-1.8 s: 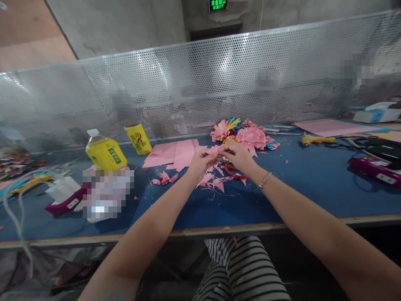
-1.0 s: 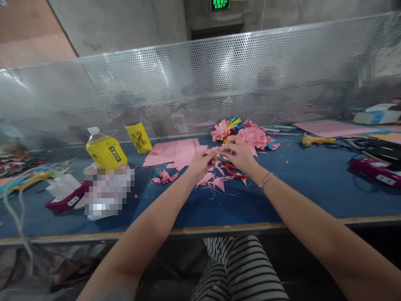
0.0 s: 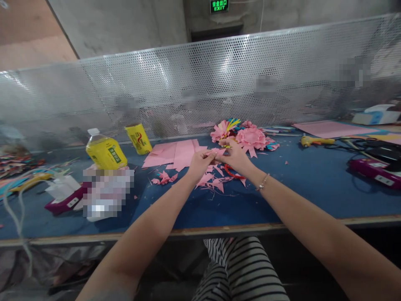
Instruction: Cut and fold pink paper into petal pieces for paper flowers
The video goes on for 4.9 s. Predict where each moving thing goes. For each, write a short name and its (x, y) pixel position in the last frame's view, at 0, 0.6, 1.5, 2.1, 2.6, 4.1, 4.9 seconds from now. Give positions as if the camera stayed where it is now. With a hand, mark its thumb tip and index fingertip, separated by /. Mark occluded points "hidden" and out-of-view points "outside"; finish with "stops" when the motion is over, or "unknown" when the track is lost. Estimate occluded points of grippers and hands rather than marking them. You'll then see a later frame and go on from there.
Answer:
small folded pink paper piece: (217, 154) (216, 153) (214, 155) (215, 154) (215, 158) (212, 163) (206, 164)
red and yellow handled scissors: (232, 171) (232, 171) (232, 171) (232, 171) (232, 171) (232, 171) (225, 167)
left hand: (217, 153)/(218, 154) (216, 151)/(216, 157) (217, 155)/(214, 156) (218, 156)/(215, 158) (219, 161)/(216, 161) (201, 169)/(205, 168) (197, 171)/(201, 163)
right hand: (216, 156)/(219, 145) (217, 156)/(218, 150) (218, 156)/(220, 154) (218, 156)/(219, 156) (217, 159)/(218, 160) (222, 164)/(218, 165) (223, 169)/(218, 167)

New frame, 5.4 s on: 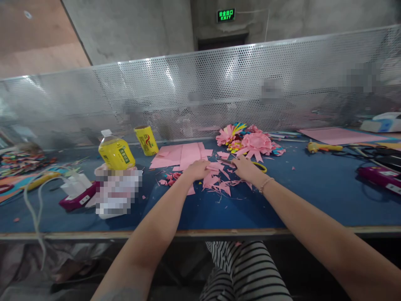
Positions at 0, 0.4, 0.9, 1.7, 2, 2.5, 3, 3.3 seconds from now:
left hand: (210, 172)/(212, 166) (213, 173)/(216, 172) (198, 168)/(188, 164) (198, 166)/(198, 162) (193, 164)/(198, 162) (212, 171)/(210, 165) (209, 165)/(203, 159) (205, 164)/(204, 156)
right hand: (238, 169)/(233, 165) (243, 163)/(239, 160) (242, 164)/(238, 162) (245, 165)/(246, 160) (246, 167)/(249, 162) (249, 171)/(250, 164) stops

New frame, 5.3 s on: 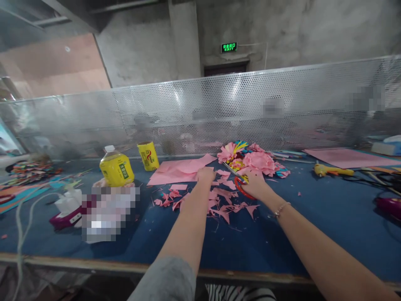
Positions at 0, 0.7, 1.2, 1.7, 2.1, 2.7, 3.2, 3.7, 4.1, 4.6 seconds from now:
red and yellow handled scissors: (238, 178) (239, 180) (243, 185) (238, 194) stops
pink paper square: hidden hidden (212, 160) (219, 179) (222, 185) (220, 178) (216, 179) (220, 180) (221, 183) (223, 186)
right hand: (239, 181)/(241, 177) (242, 184)/(242, 178) (243, 186)/(244, 181) (230, 175)/(227, 176) (226, 181)/(226, 179) (230, 177)/(233, 177) (224, 182)/(225, 177) (226, 181)/(226, 175) (223, 179)/(219, 176) unknown

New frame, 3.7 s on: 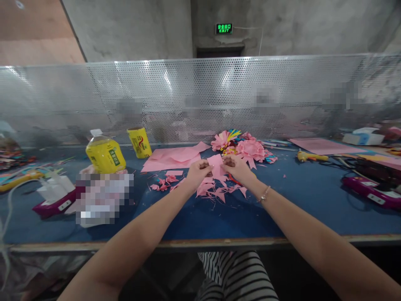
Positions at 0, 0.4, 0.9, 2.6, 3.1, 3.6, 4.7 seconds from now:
red and yellow handled scissors: (234, 177) (234, 177) (234, 177) hidden (226, 162) (221, 167) (219, 167)
pink paper square: (216, 166) (217, 168) (219, 170) (209, 163) (198, 150) stops
left hand: (216, 166)/(212, 168) (214, 168)/(218, 164) (215, 167)/(212, 168) (205, 159)/(203, 157) (194, 148)/(191, 152) stops

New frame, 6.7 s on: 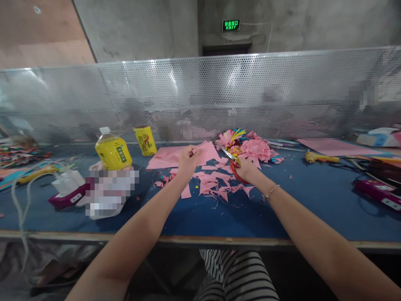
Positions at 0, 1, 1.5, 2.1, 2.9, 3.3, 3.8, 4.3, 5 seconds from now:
pink paper square: (207, 153) (219, 166) (220, 165) (219, 166) (215, 167) (214, 166) (216, 169) stops
left hand: (202, 149)/(201, 151) (222, 167)/(219, 169) (214, 161)/(212, 162) (213, 160)/(211, 162) (210, 158)/(209, 161) (212, 159)/(212, 162) stops

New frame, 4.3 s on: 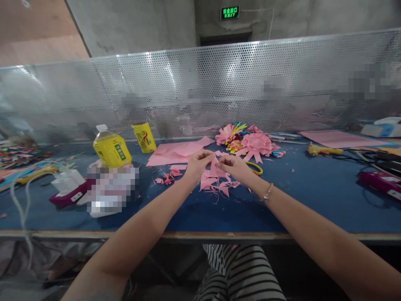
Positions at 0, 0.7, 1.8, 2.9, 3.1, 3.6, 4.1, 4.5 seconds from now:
left hand: (215, 155)/(215, 155) (215, 156)/(214, 156) (220, 160)/(218, 163) (223, 163)/(219, 166) (222, 162)/(218, 165) (214, 156)/(212, 160) (210, 152)/(209, 155) (216, 159)/(217, 157)
right hand: (217, 164)/(221, 168) (215, 166)/(221, 168) (220, 160)/(225, 166) (221, 159)/(224, 162) (220, 159)/(224, 164) (220, 165)/(223, 167) (222, 156)/(219, 162) (223, 168)/(222, 168)

